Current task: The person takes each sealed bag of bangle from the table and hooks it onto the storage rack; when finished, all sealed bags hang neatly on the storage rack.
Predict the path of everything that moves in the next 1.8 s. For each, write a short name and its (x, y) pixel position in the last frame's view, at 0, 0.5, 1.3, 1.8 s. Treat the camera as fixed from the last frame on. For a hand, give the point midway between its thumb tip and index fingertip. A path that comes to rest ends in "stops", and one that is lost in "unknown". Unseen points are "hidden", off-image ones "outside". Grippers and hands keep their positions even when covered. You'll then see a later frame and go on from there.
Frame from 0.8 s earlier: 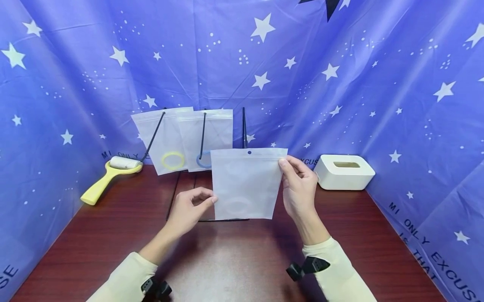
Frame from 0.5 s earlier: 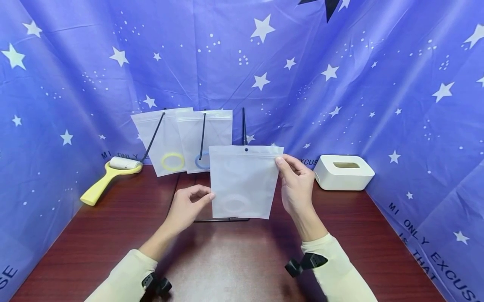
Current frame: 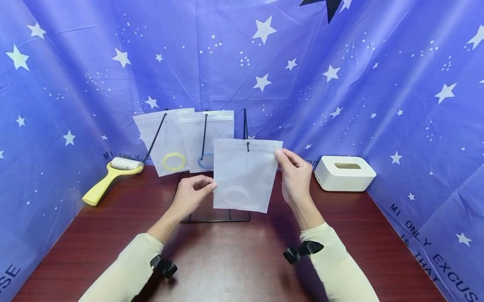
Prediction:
frosted zip bag with pale pink bangle: (245, 175) (243, 166) (243, 150) (243, 145)
left hand: (219, 185) (219, 176) (222, 159) (222, 153)
right hand: (281, 151) (276, 141) (273, 125) (272, 122)

